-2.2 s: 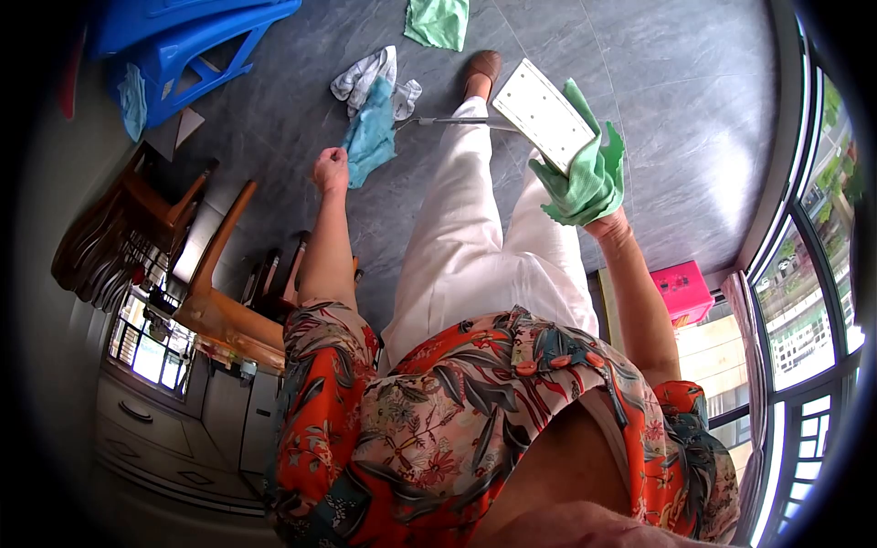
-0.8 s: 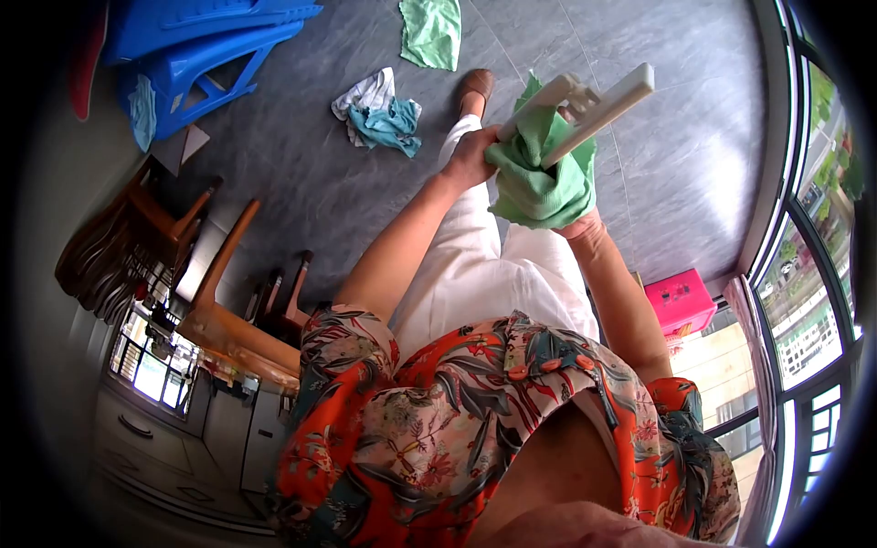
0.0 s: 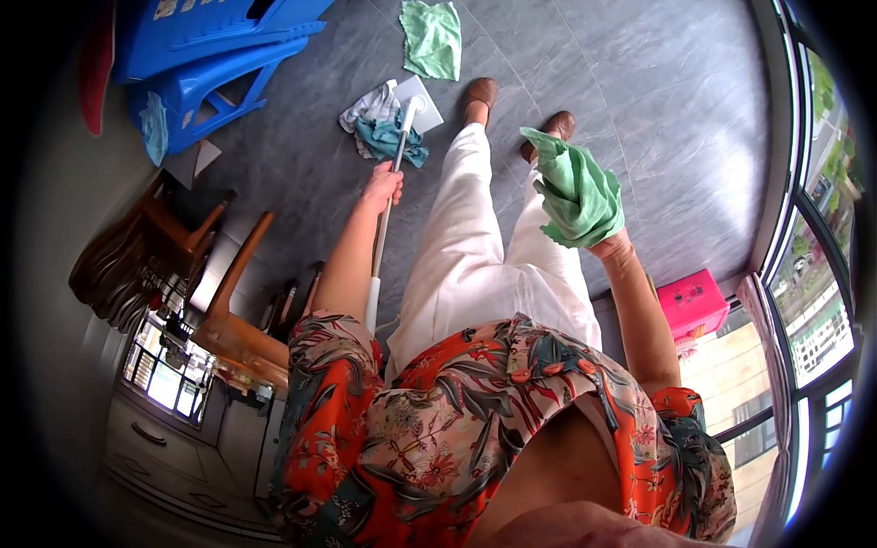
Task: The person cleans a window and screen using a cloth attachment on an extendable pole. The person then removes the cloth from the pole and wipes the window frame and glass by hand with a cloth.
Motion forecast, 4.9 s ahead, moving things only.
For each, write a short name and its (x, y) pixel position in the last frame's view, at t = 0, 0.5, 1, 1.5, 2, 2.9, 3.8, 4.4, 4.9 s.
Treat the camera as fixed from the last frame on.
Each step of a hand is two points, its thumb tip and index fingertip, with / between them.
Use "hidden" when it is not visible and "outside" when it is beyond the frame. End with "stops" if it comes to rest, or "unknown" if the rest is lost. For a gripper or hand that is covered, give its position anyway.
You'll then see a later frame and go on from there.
green cleaning cloth: (578, 192) (586, 184) (583, 181) (637, 177) (776, 166) hidden hidden hidden hidden
extendable pole with white flat head: (396, 164) (354, 126) (327, 27) (405, 25) stops
left hand: (403, 173)/(404, 167) (356, 118)/(358, 118) (325, 27)/(321, 21) (397, 57)/(397, 47) (769, 139)/(762, 139) unknown
right hand: (576, 191)/(560, 176) (606, 178)/(571, 169) (604, 177)/(573, 166) (630, 186)/(625, 141) (791, 170)/(776, 144) unknown

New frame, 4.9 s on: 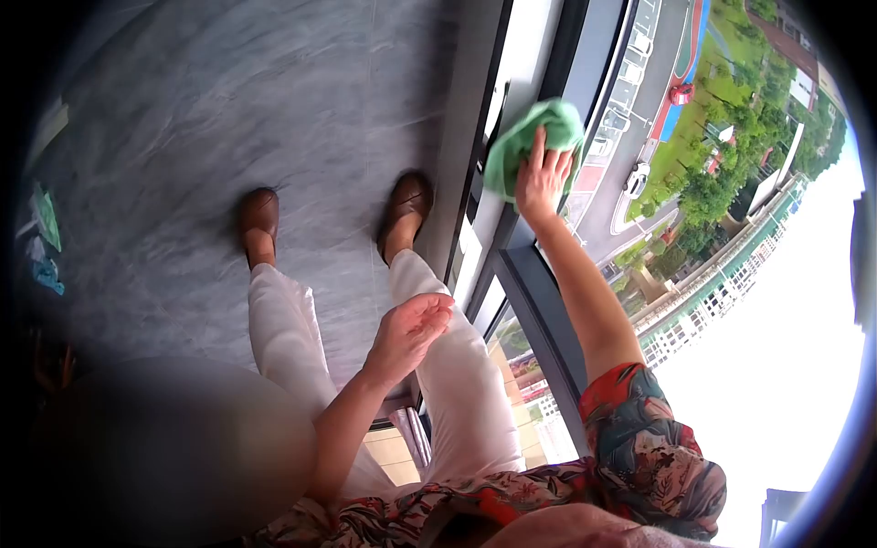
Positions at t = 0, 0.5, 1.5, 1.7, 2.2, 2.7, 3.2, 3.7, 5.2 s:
green cleaning cloth: (532, 145) (528, 153) (521, 168) (498, 214) (475, 274) (465, 308) (449, 361) hidden hidden
left hand: (445, 315)/(452, 306) (424, 311)/(434, 298) (402, 372)/(407, 360) (416, 378)/(419, 368) (391, 397)/(394, 391) (417, 413)/(419, 409) (415, 411)/(417, 406) (412, 407)/(414, 402) unknown
right hand: (525, 155)/(546, 122) outside (473, 136)/(504, 111) (457, 218)/(485, 198) (444, 268)/(467, 253) (436, 304)/(452, 298) (460, 361)/(461, 352) (478, 326)/(484, 315) unknown

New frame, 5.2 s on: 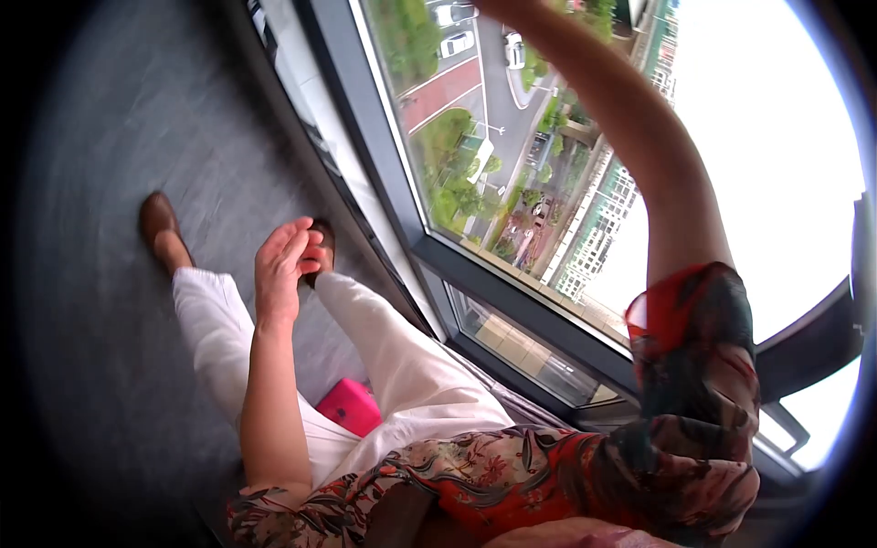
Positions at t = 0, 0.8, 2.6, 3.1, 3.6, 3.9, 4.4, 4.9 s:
green cleaning cloth: hidden (609, 251) hidden (850, 336) (844, 319) (845, 319) (838, 308) hidden

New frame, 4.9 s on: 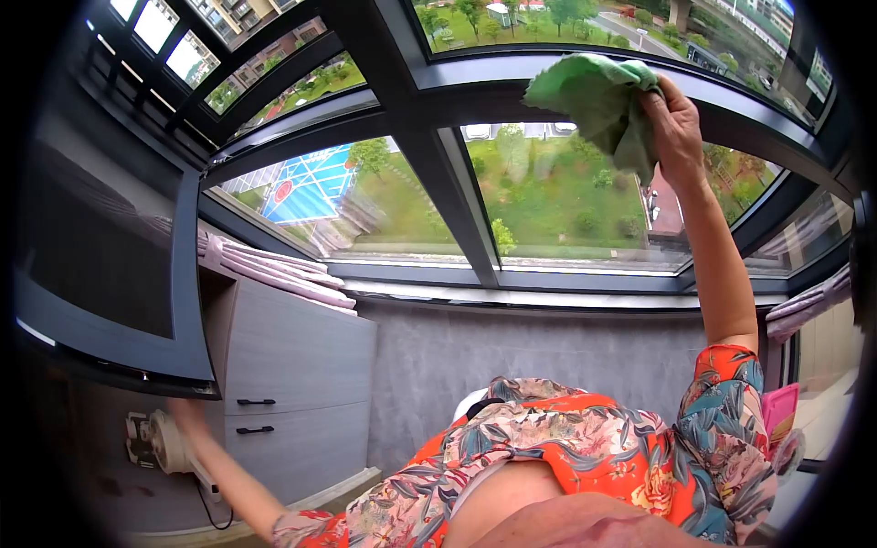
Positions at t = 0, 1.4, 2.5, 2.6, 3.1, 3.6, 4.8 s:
green cleaning cloth: (600, 101) (656, 72) outside outside (597, 9) (567, 85) (593, 86)
left hand: (174, 377)/(180, 368) (662, 65)/(655, 72) outside outside (598, 139)/(597, 135) (560, 54)/(566, 68) (596, 48)/(605, 57)
right hand: (643, 87)/(630, 72) (739, 115)/(733, 106) (739, 148)/(732, 141) (738, 143)/(731, 136) (731, 139)/(722, 132) stops

